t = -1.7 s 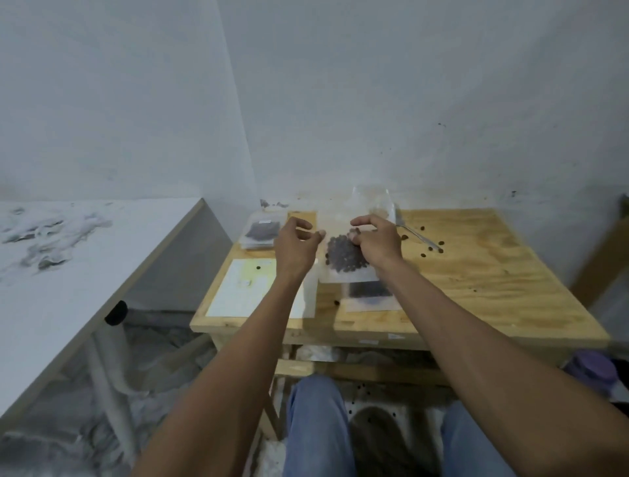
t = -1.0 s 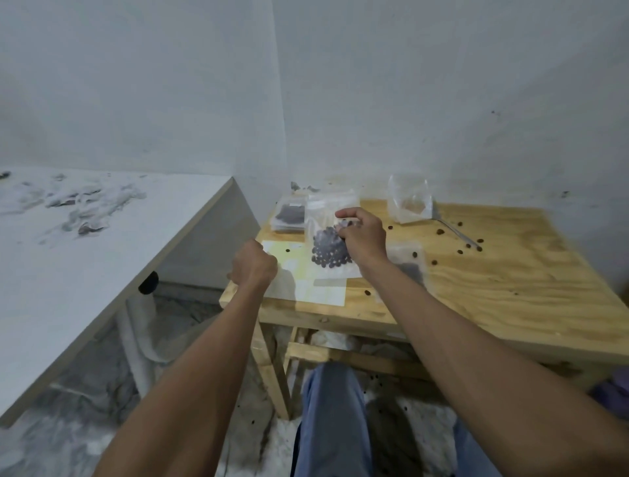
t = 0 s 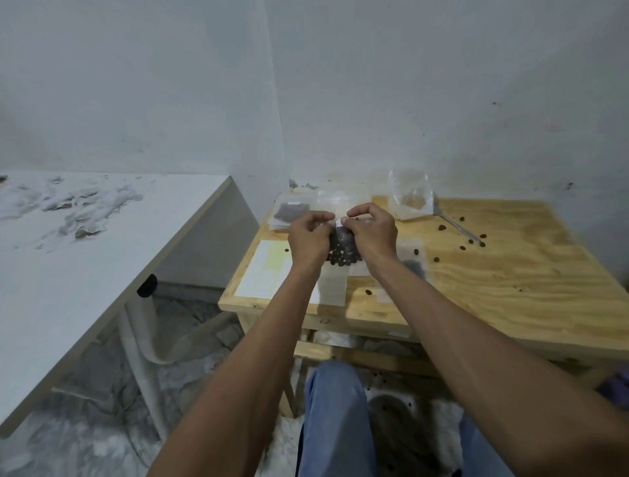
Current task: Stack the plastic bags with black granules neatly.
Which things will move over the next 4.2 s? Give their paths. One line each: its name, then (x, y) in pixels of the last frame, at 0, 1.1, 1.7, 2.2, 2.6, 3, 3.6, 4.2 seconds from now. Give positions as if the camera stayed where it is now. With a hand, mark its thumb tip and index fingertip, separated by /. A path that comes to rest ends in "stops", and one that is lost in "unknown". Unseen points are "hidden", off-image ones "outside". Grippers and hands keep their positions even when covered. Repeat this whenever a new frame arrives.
zip bag of black granules: (342, 238) (290, 205) (297, 207) stops
zip bag of black granules: (412, 265) (412, 265) (412, 265) (401, 257) (366, 224) (359, 224) (364, 231) (373, 232)
left hand: (330, 226)/(334, 219) (282, 197)/(277, 197) (387, 252)/(369, 247) (381, 248)/(380, 244) (299, 229)/(297, 225) (294, 242)/(284, 234) (316, 221)/(308, 213) (367, 216)/(361, 211)
right hand: (344, 220)/(348, 215) (303, 199)/(304, 194) (416, 248)/(425, 248) (417, 245)/(413, 239) (386, 218)/(376, 199) (376, 218)/(367, 201) (383, 227)/(374, 210) (378, 218)/(380, 204)

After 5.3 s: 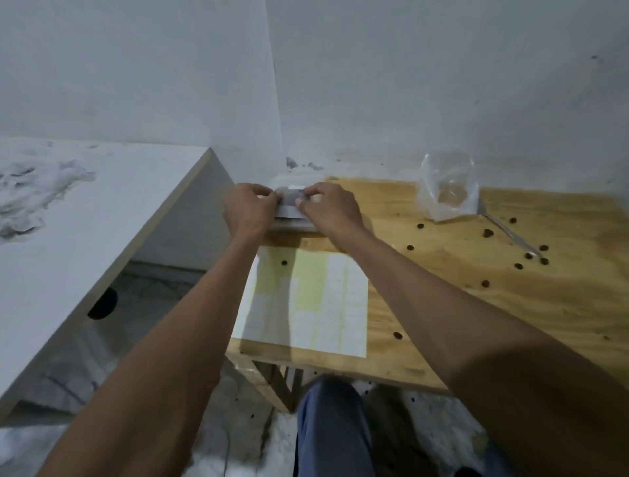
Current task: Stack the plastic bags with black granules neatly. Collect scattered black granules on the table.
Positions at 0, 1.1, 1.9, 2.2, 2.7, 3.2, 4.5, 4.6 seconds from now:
handful of loose black granules: (501, 246) (501, 246) (356, 238) (410, 246) (392, 292) (440, 249) hidden hidden
left hand: (277, 189)/(274, 193) (323, 283)/(250, 246) (336, 290)/(274, 248) (404, 327)/(364, 246) (388, 294)/(357, 249) (431, 327)/(380, 246) (430, 311)/(382, 230) (430, 312)/(382, 229)
right hand: (297, 196)/(304, 190) (294, 262)/(294, 257) (360, 241)/(349, 246) (418, 267)/(409, 275) (393, 338)/(396, 330) (468, 264)/(468, 259) (409, 230)/(428, 254) (400, 229)/(424, 249)

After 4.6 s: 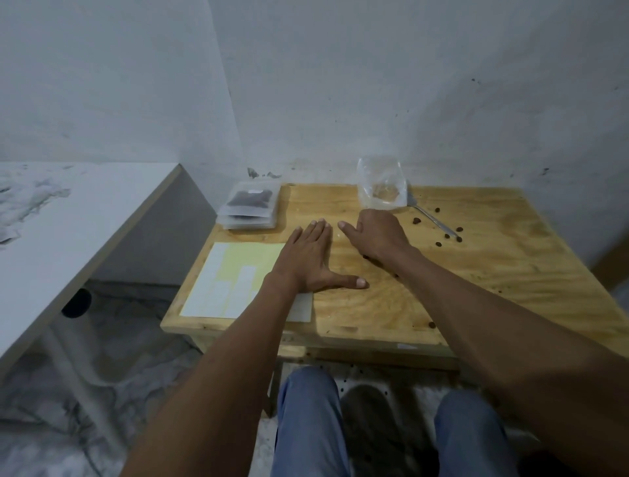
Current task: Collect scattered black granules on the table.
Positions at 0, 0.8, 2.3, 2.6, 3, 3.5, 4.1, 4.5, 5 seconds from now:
handful of loose black granules: hidden (383, 217) hidden hidden hidden (403, 230) (416, 231) (425, 232) (436, 233)
left hand: (363, 282)/(328, 222) (363, 281)/(328, 222) (373, 275)/(332, 220) (373, 277)/(332, 221) (373, 278)/(331, 220) (374, 278)/(340, 225) (396, 297)/(355, 232) (394, 297)/(355, 232) (406, 283)/(364, 218)
right hand: (340, 219)/(362, 235) (378, 207)/(372, 205) (364, 246)/(378, 253) (361, 257)/(372, 256) (375, 227)/(377, 235) (396, 211)/(398, 218) (396, 276)/(401, 273) (402, 259)/(403, 268) (434, 223)/(420, 224)

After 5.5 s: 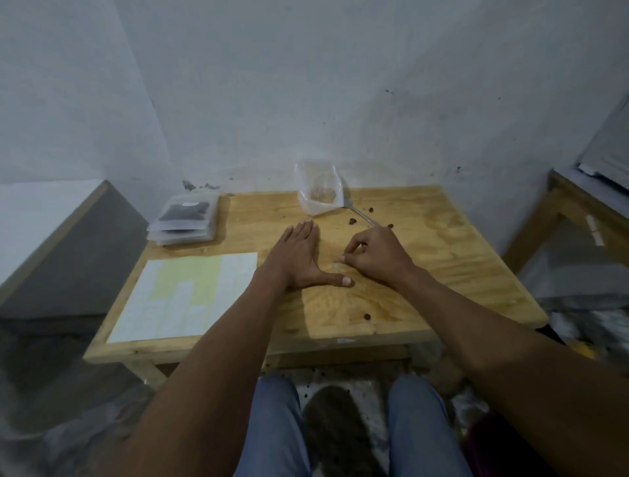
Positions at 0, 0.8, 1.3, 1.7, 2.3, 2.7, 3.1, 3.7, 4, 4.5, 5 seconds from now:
handful of loose black granules: (369, 228) (370, 222) hidden hidden hidden (375, 204) hidden hidden hidden (401, 211) hidden
left hand: (349, 280)/(314, 223) (357, 265)/(319, 218) (358, 263)/(317, 216) (358, 263)/(318, 216) (359, 263)/(317, 215) (358, 263)/(318, 216) (359, 263)/(318, 216) (359, 263)/(317, 216) (359, 262)/(318, 216) (383, 264)/(348, 214) (383, 264)/(346, 214)
right hand: (338, 259)/(346, 258) (364, 210)/(359, 209) (342, 218)/(353, 224) (351, 217)/(357, 219) (351, 214)/(355, 218) (370, 192)/(366, 191) (369, 208)/(370, 216) (370, 224)/(373, 223) (380, 214)/(379, 224) (392, 201)/(384, 200) (371, 208)/(379, 220)

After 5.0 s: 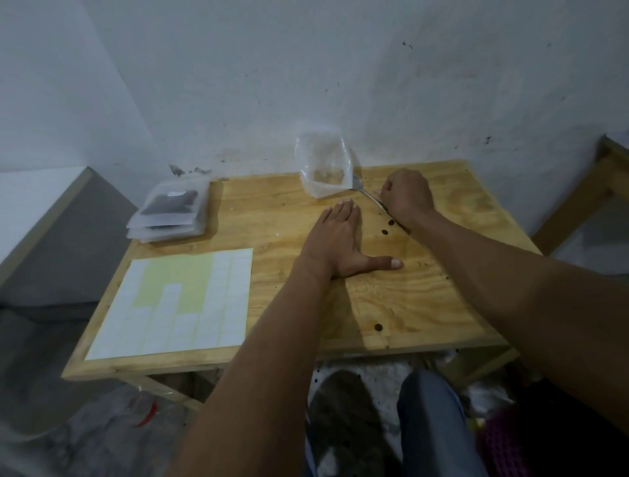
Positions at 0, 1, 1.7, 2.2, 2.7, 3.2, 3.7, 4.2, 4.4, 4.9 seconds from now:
right hand: (382, 192)/(392, 205) (403, 213)/(405, 217) (410, 210)/(419, 226) (409, 213)/(411, 225) (426, 185)/(425, 202) (421, 187)/(426, 205) (396, 198)/(402, 208) (417, 187)/(419, 212) (388, 200)/(414, 231) (391, 207)/(400, 223)

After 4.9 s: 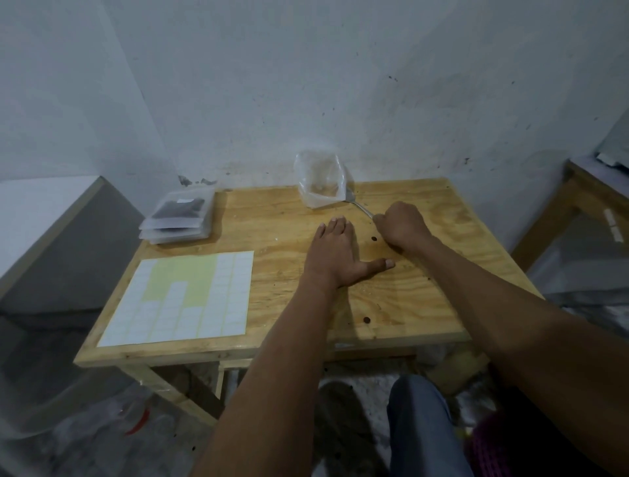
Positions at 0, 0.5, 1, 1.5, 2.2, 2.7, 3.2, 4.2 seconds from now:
open clear plastic bag: (321, 179) (321, 179) (321, 179) (321, 179) (321, 179) (321, 179) (321, 179) (421, 157)
handful of loose black granules: hidden (405, 231) (404, 233) (402, 235) hidden hidden (392, 240) hidden
left hand: (390, 261)/(346, 218) (390, 261)/(345, 219) (390, 277)/(348, 218) (376, 278)/(337, 230) (357, 351)/(315, 262) (358, 344)/(314, 263) (336, 231)/(319, 218) (412, 183)/(402, 158)
right hand: (379, 217)/(387, 231) (402, 211)/(404, 219) (362, 225)/(380, 237) (392, 217)/(394, 223) (338, 307)/(382, 319) (374, 257)/(378, 290) (386, 222)/(385, 224) (457, 205)/(466, 223)

